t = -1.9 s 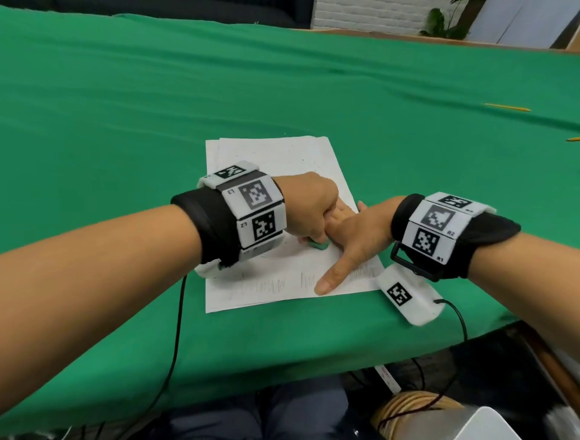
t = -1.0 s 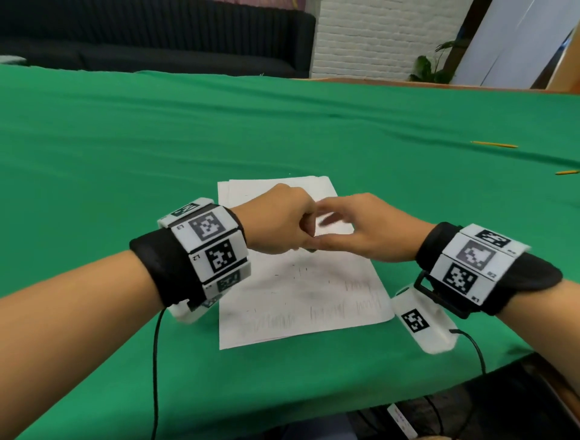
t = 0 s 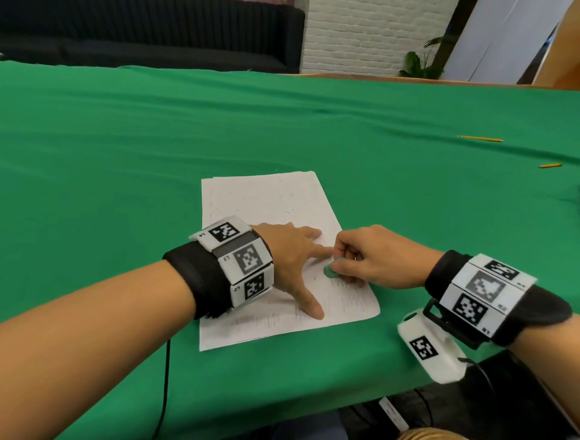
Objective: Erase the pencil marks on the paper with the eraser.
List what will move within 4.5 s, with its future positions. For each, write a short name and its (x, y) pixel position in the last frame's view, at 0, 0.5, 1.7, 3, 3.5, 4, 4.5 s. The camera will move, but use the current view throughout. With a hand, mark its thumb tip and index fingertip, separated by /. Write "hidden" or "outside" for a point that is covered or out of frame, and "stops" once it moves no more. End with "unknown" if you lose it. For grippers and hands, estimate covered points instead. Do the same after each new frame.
small green eraser: (331, 270) (333, 273) (348, 292) (350, 284) (355, 282) (358, 290) (366, 280)
right hand: (329, 265)/(339, 265) (329, 269)/(343, 267) (339, 280)/(358, 278) (341, 280)/(357, 272) (346, 277)/(361, 272) (351, 289)/(369, 282) (355, 272)/(372, 268)

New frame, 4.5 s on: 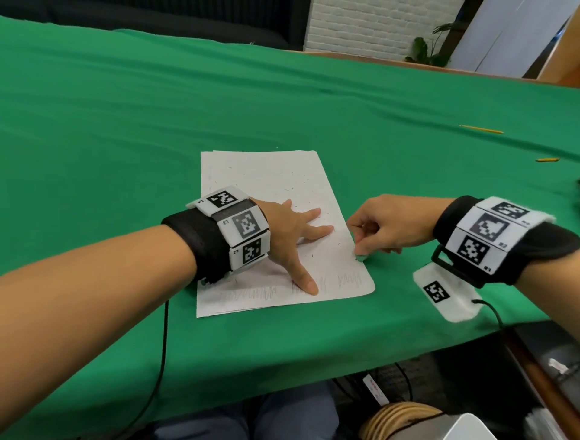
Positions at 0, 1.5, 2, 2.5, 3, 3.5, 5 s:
small green eraser: (361, 257) (361, 264) (345, 237) (343, 253) (339, 222) (290, 232) (246, 266)
left hand: (315, 292)/(333, 226) (315, 292)/(333, 226) (315, 292)/(332, 226) (314, 292)/(332, 227) (317, 286)/(331, 220) (219, 315)/(262, 222) (205, 306)/(242, 221)
right hand: (351, 249)/(368, 245) (348, 256)/(366, 252) (339, 227)/(358, 231) (336, 245)/(349, 244) (335, 212)/(343, 217) (293, 222)/(295, 229) (240, 264)/(242, 264)

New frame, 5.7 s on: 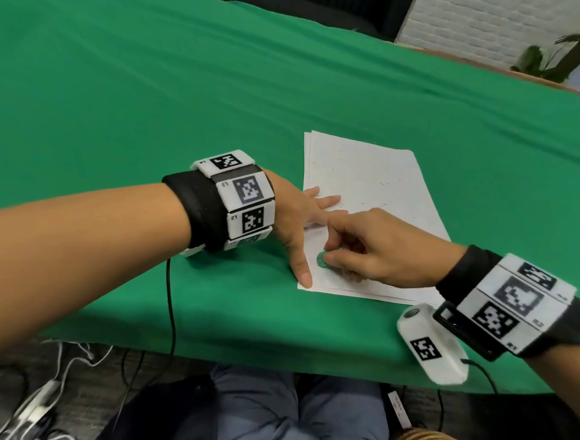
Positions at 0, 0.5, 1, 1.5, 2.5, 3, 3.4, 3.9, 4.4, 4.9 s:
small green eraser: (324, 259) (331, 263) (325, 270) (331, 283) (339, 284) (329, 273) (330, 279) (343, 254) (333, 275) (347, 278)
left hand: (310, 283)/(350, 217) (309, 283)/(350, 213) (309, 283)/(350, 214) (307, 283)/(345, 219) (306, 284)/(346, 209) (307, 284)/(346, 209) (306, 283)/(345, 209) (308, 284)/(348, 210) (317, 279)/(360, 209) (317, 280)/(359, 207)
right hand: (322, 257)/(330, 255) (328, 259)/(338, 260) (323, 266)/(336, 265) (325, 271)/(333, 273) (332, 279)/(350, 282) (324, 275)/(347, 277) (325, 284)/(348, 286) (338, 253)/(353, 257) (330, 266)/(356, 277) (339, 272)/(373, 278)

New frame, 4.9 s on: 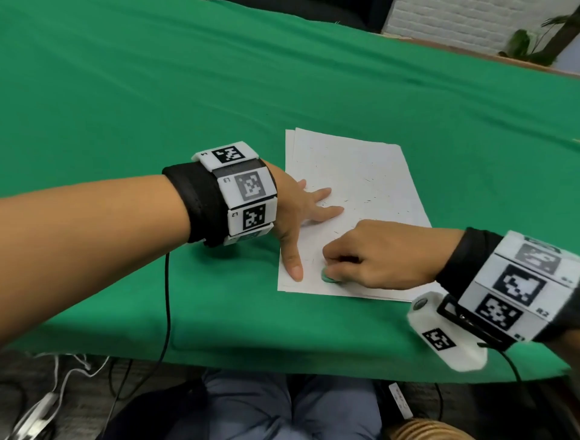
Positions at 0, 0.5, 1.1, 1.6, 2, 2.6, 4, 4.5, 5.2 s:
small green eraser: (328, 275) (324, 270) (332, 273) (317, 250) (310, 258) (343, 282) (316, 260) (313, 282) (340, 267)
left hand: (299, 278)/(341, 203) (297, 280)/(341, 206) (298, 277)/(340, 203) (296, 279)/(341, 219) (298, 280)/(342, 215) (296, 280)/(340, 207) (297, 279)/(340, 207) (298, 279)/(341, 204) (329, 259)/(362, 201)
right hand: (320, 269)/(353, 273) (316, 262)/(348, 267) (325, 269)/(359, 275) (309, 250)/(334, 255) (304, 255)/(333, 263) (337, 277)/(367, 278) (312, 260)/(339, 265) (308, 284)/(339, 286) (334, 266)/(350, 262)

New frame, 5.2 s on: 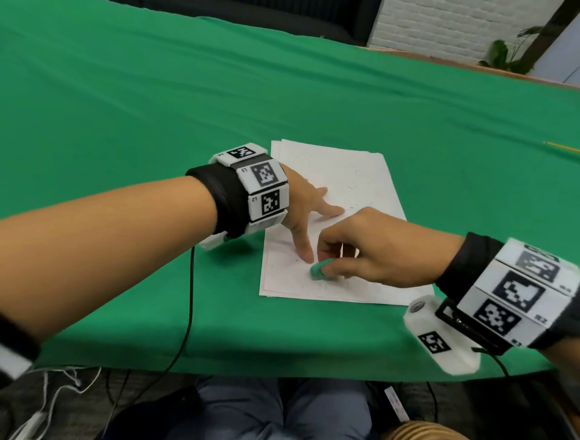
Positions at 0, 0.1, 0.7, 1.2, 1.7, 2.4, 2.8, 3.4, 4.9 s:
small green eraser: (321, 269) (321, 264) (322, 284) (319, 279) (327, 269) (324, 286) (332, 282) (330, 286) (346, 246)
right hand: (315, 268)/(330, 265) (315, 262)/(331, 262) (318, 278)/(339, 279) (316, 276)/(338, 280) (324, 265)/(343, 271) (321, 281)/(344, 286) (327, 274)/(349, 279) (325, 279)/(350, 282) (340, 251)/(360, 248)

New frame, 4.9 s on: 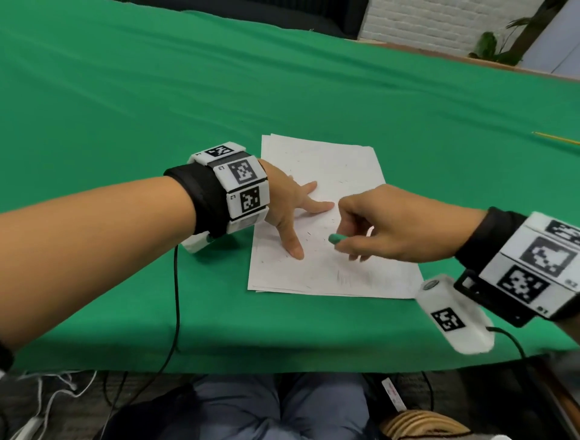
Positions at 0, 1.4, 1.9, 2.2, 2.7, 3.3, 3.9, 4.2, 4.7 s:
small green eraser: (337, 239) (345, 259) (346, 272) (343, 272) (346, 275) (351, 276) (360, 269) (355, 274) (347, 257)
left hand: (302, 257)/(331, 203) (333, 257)/(358, 200) (333, 257)/(357, 201) (332, 257)/(357, 201) (331, 257)/(357, 200) (332, 258)/(358, 201) (323, 268)/(359, 200) stops
right hand: (331, 244)/(351, 240) (340, 261)/(354, 261) (341, 273)/(361, 271) (339, 272)/(361, 271) (341, 274)/(363, 272) (346, 276)/(366, 275) (354, 269)/(374, 268) (350, 275)/(370, 273) (342, 264)/(367, 262)

